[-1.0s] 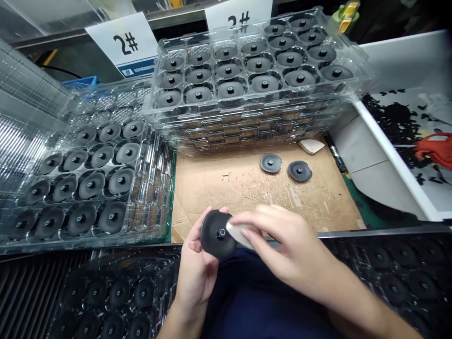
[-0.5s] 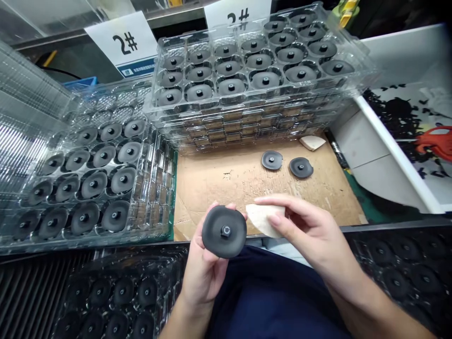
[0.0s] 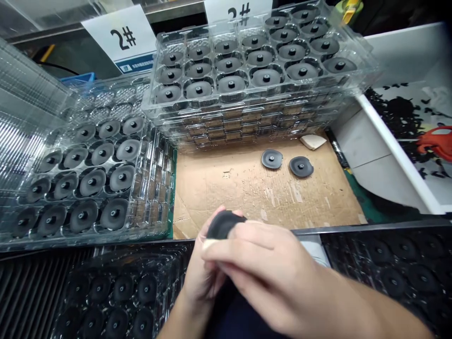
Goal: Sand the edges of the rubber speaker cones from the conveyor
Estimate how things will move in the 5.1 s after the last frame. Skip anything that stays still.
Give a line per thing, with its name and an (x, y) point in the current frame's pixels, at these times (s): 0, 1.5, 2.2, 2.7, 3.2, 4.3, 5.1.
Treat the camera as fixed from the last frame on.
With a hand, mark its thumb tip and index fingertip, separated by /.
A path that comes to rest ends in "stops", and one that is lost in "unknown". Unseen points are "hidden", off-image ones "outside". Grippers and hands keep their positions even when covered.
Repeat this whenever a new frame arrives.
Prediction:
black rubber speaker cone: (225, 227) (237, 241) (260, 263) (256, 256) (245, 245) (234, 225) (226, 234)
cream wedge-shaped sanding pad: (212, 247) (254, 268) (268, 227) (274, 212) hidden (230, 232) (241, 198)
left hand: (232, 239)/(226, 209) (242, 250)/(234, 212) (249, 239)/(268, 241) (255, 252)/(269, 230) (239, 252)/(239, 212) (244, 245)/(231, 205) (207, 242)/(228, 209)
right hand: (234, 258)/(208, 254) (253, 263)/(232, 269) (249, 233)/(231, 237) (274, 219)/(261, 212) (250, 220)/(223, 227) (243, 249)/(220, 244) (250, 199)/(241, 192)

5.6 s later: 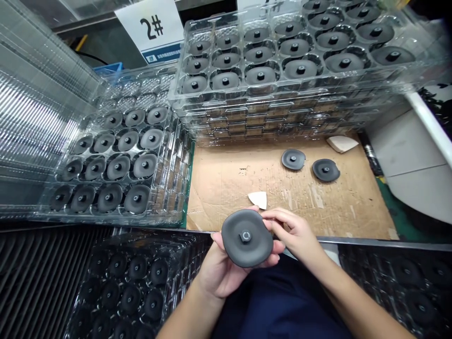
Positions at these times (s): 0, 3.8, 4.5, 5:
black rubber speaker cone: (246, 238) (244, 225) (239, 222) (255, 237)
cream wedge-shaped sanding pad: (258, 200) (250, 190) (265, 210) (278, 230)
left hand: (218, 232)/(251, 203) (242, 238)/(244, 209) (246, 232)/(242, 208) (255, 254)/(249, 210)
right hand: (268, 219)/(257, 219) (258, 193)/(243, 193) (242, 240)/(225, 240) (280, 233)/(261, 229)

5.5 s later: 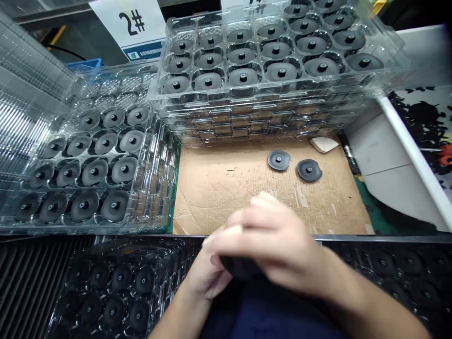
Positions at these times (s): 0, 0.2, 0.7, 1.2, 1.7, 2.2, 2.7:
black rubber speaker cone: (240, 263) (235, 237) (217, 228) (205, 241) (256, 250) (259, 276) (276, 303)
cream wedge-shaped sanding pad: (261, 215) (262, 206) (210, 243) (234, 210) (240, 210) stops
left hand: (246, 250)/(248, 230) (239, 248)/(234, 212) (220, 238)/(213, 206) (183, 251)/(210, 214) (262, 273)/(224, 231) (273, 300)/(227, 217) (291, 337)/(247, 223)
right hand: (240, 235)/(218, 243) (255, 214)/(239, 204) (235, 247)/(213, 245) (238, 207)/(230, 204) (276, 230)/(268, 224) (275, 287)/(265, 273) (293, 320)/(292, 305)

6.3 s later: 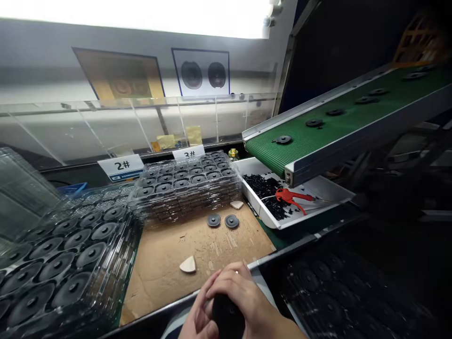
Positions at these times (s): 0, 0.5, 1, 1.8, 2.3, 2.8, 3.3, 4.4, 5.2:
black rubber speaker cone: (228, 315) (168, 270) (158, 258) (156, 258) (168, 262) (172, 268) (168, 262) (168, 268) (171, 273)
cream wedge-shaped sanding pad: (188, 265) (188, 265) (185, 263) (153, 260) (158, 252) (162, 244) (203, 266) hidden (172, 252)
left hand: (213, 320)/(222, 273) (150, 274)/(163, 259) (149, 261)/(157, 253) (154, 259)/(161, 248) (155, 267)/(173, 253) (161, 267)/(178, 260) (153, 265)/(172, 252) (164, 268)/(173, 255) (167, 270)/(180, 259)
right hand: (207, 335)/(207, 298) (201, 256)/(194, 245) (185, 266)/(179, 265) (156, 259)/(147, 263) (172, 247)/(165, 252) (166, 247)/(157, 250) (202, 264)/(201, 265) (173, 246)/(162, 256) (173, 249)/(164, 261)

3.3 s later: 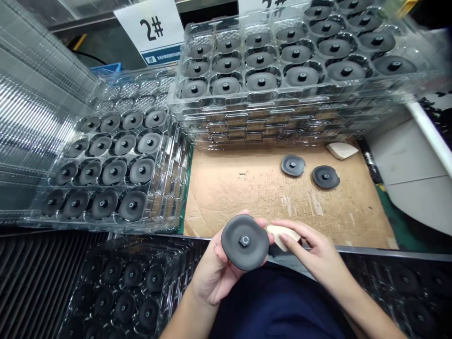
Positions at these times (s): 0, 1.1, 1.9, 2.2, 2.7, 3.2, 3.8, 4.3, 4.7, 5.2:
black rubber speaker cone: (245, 242) (249, 261) (250, 258) (257, 259) (248, 260) (234, 239) (236, 237) (245, 257) (247, 256) hidden
cream wedge-shaped sanding pad: (282, 235) hidden (260, 241) (260, 237) (268, 225) (273, 217) (262, 217) (248, 218) (284, 228) hidden
left hand: (223, 246)/(245, 216) (247, 272)/(248, 224) (248, 266)/(253, 223) (250, 262)/(264, 240) (241, 232)/(256, 230) (216, 248)/(233, 215) (239, 254)/(239, 219) (239, 263)/(250, 224) (231, 263)/(249, 223) unknown
right hand: (282, 233)/(273, 226) (271, 243)/(242, 245) (266, 240)/(240, 242) (264, 236)/(240, 239) (256, 241)/(229, 245) (268, 218)/(259, 208) (247, 261)/(225, 255) (265, 228)/(242, 226) (285, 223)/(275, 215) (257, 253)/(234, 255)

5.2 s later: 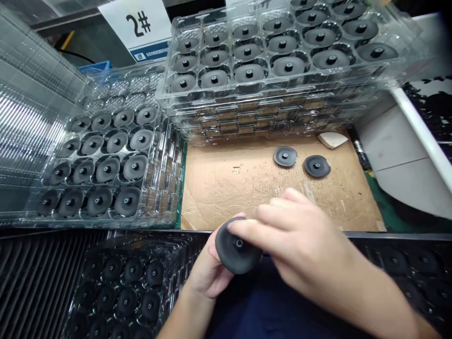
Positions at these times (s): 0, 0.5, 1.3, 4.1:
black rubber speaker cone: hidden hidden (238, 238) (229, 230)
cream wedge-shaped sanding pad: hidden hidden (280, 229) (258, 199)
right hand: (242, 235)/(223, 239) (243, 247)/(221, 246) (276, 229)/(262, 214) (258, 202)/(247, 196)

